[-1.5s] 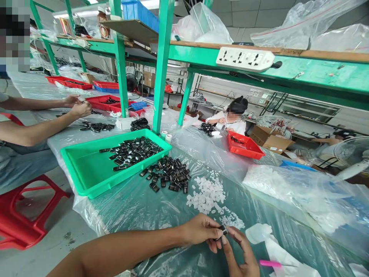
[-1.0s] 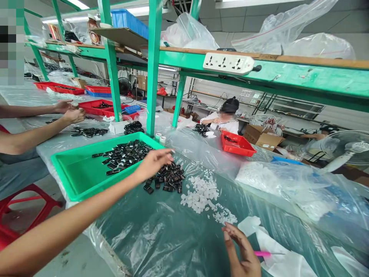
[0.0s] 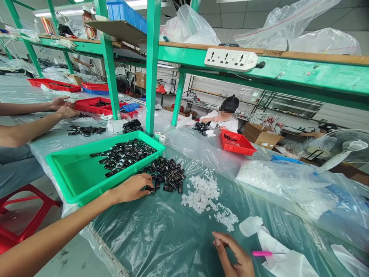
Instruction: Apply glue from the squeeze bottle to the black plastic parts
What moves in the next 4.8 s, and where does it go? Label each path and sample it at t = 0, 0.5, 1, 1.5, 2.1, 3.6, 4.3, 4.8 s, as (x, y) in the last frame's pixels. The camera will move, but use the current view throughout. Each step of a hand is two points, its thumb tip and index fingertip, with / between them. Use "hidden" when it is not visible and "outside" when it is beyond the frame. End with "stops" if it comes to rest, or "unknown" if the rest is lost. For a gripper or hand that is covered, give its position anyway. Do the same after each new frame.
black plastic part: (150, 189) (185, 186) (205, 196) (211, 203) (216, 229) (223, 231) hidden hidden
left hand: (152, 192)/(155, 190) (185, 185)/(188, 184) (208, 203)/(206, 195) (212, 196)/(214, 197) (219, 213)/(225, 228) (218, 213)/(232, 219) (202, 193)/(202, 194) (170, 169)/(169, 168)
right hand: (217, 240)/(213, 237) (256, 231)/(251, 224) (285, 235)/(283, 231) (273, 237)/(270, 232) (223, 239)/(219, 228) (224, 241)/(228, 248) (218, 243)/(214, 239) (216, 245)/(213, 246)

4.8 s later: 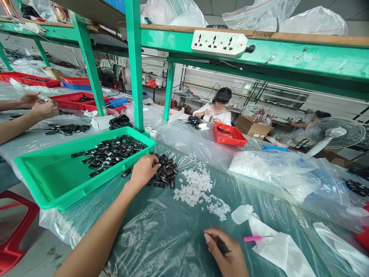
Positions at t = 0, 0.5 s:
left hand: (160, 165)/(159, 164) (160, 184)/(164, 182)

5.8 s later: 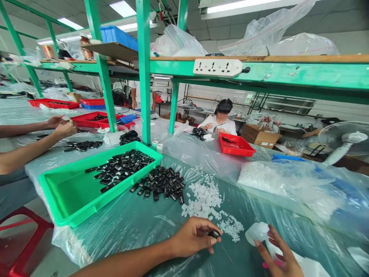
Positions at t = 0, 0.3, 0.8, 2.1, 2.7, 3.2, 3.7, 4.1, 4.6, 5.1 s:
black plastic part: (214, 234) (218, 235) (219, 233) (220, 241) (219, 238) (216, 232) (217, 231) (202, 220) (168, 208) (174, 211)
translucent glue squeeze bottle: (257, 234) (258, 233) (262, 240) (249, 250) (250, 246) (261, 239) (244, 234) (252, 241) (246, 237) (246, 237)
white wiping cloth: (306, 266) (306, 266) (306, 266) (306, 266) (306, 266) (306, 266) (306, 266) (306, 266) outside outside
left hand: (221, 242)/(224, 237) (222, 243)/(226, 240) (222, 240)/(226, 234) (223, 254)/(227, 243) (223, 253)/(225, 241) (222, 242)/(222, 240) (220, 235)/(218, 241) (203, 222)/(202, 223) (165, 210)/(168, 199) (244, 244)/(243, 224)
right hand: (260, 238)/(269, 225) (255, 238)/(262, 230) (256, 237)/(256, 229) (265, 243)/(248, 238) (265, 243)/(251, 238) (266, 242)/(258, 232) (244, 238)/(251, 235) (254, 250)/(263, 236) outside/(322, 274) outside

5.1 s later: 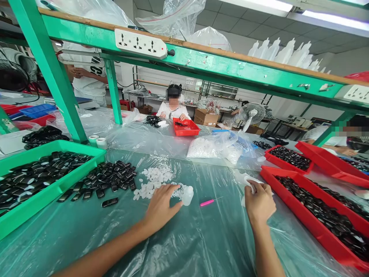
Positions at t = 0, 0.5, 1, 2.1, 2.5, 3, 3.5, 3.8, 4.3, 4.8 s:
translucent glue squeeze bottle: (187, 195) (179, 183) (159, 197) (179, 213) (177, 203) (170, 204) (177, 195) (177, 193) (181, 202) (178, 206)
white wiping cloth: (251, 185) (205, 194) (175, 211) (190, 229) (183, 223) (186, 223) (187, 228) (190, 204) (188, 200) (187, 209)
left hand: (180, 200)/(181, 187) (185, 186)/(180, 186) (162, 201)/(167, 194) (181, 224)/(183, 184) (179, 212)/(173, 172) (179, 208)/(179, 177) (184, 203)/(188, 189) (184, 200)/(185, 192) (184, 208)/(187, 194) (179, 211)/(184, 196)
right hand: (251, 186)/(249, 181) (213, 196)/(207, 193) (171, 221)/(170, 223) (188, 201)/(180, 203) (186, 202)/(180, 200) (187, 201)/(176, 198) (188, 201)/(180, 201) (194, 196)/(190, 191) (192, 208)/(185, 194) (185, 204)/(185, 199)

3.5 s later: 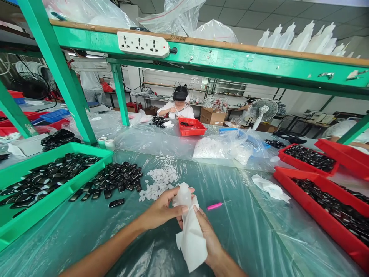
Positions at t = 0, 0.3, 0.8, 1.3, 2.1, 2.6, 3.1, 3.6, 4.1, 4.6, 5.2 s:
translucent glue squeeze bottle: (182, 198) (182, 196) (186, 205) (184, 209) (190, 218) (195, 246) (193, 246) (191, 237) (190, 232) (190, 230) (192, 233)
white wiping cloth: (192, 235) (196, 208) (193, 204) (193, 214) (196, 220) (200, 240) (200, 237) (199, 235) (198, 233) stops
left hand: (188, 208)/(193, 192) (189, 205)/(190, 195) (190, 212)/(193, 197) (185, 214)/(190, 199) (193, 223)/(195, 211) (205, 262)/(202, 249) (198, 261)/(190, 252) (193, 255)/(192, 245) (192, 246)/(192, 240) (192, 244)/(191, 239) (195, 252)/(192, 242)
right hand: (194, 205)/(185, 204) (200, 200)/(196, 194) (198, 213)/(190, 198) (190, 208)/(190, 202) (190, 212)/(194, 211) (191, 232)/(198, 240) unknown

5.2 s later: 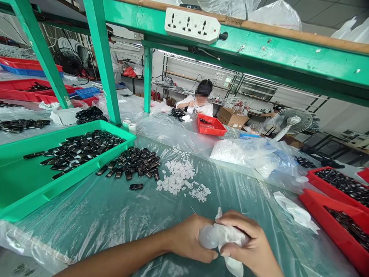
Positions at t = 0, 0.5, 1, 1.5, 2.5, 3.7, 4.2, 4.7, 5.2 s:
translucent glue squeeze bottle: (209, 236) (205, 225) (206, 227) (206, 235) (205, 237) (204, 227) (204, 222) (196, 204) (193, 196)
white wiping cloth: (231, 243) (220, 242) (215, 248) (223, 249) (220, 249) (213, 249) (212, 247) (233, 218) (200, 228)
left hand: (217, 259)/(213, 248) (217, 240)/(212, 232) (219, 246)/(217, 236) (219, 263)/(217, 249) (216, 265)/(218, 252) (218, 248)/(213, 237) (216, 239)/(210, 230) (205, 213)/(206, 207) (201, 205)/(202, 199)
right hand: (222, 253)/(219, 226) (229, 215)/(217, 210) (214, 228)/(211, 218) (224, 239)/(217, 224) (215, 243)/(213, 230) (215, 234)/(213, 209) (209, 231)/(216, 201) (246, 208)/(245, 201) (201, 232)/(192, 228)

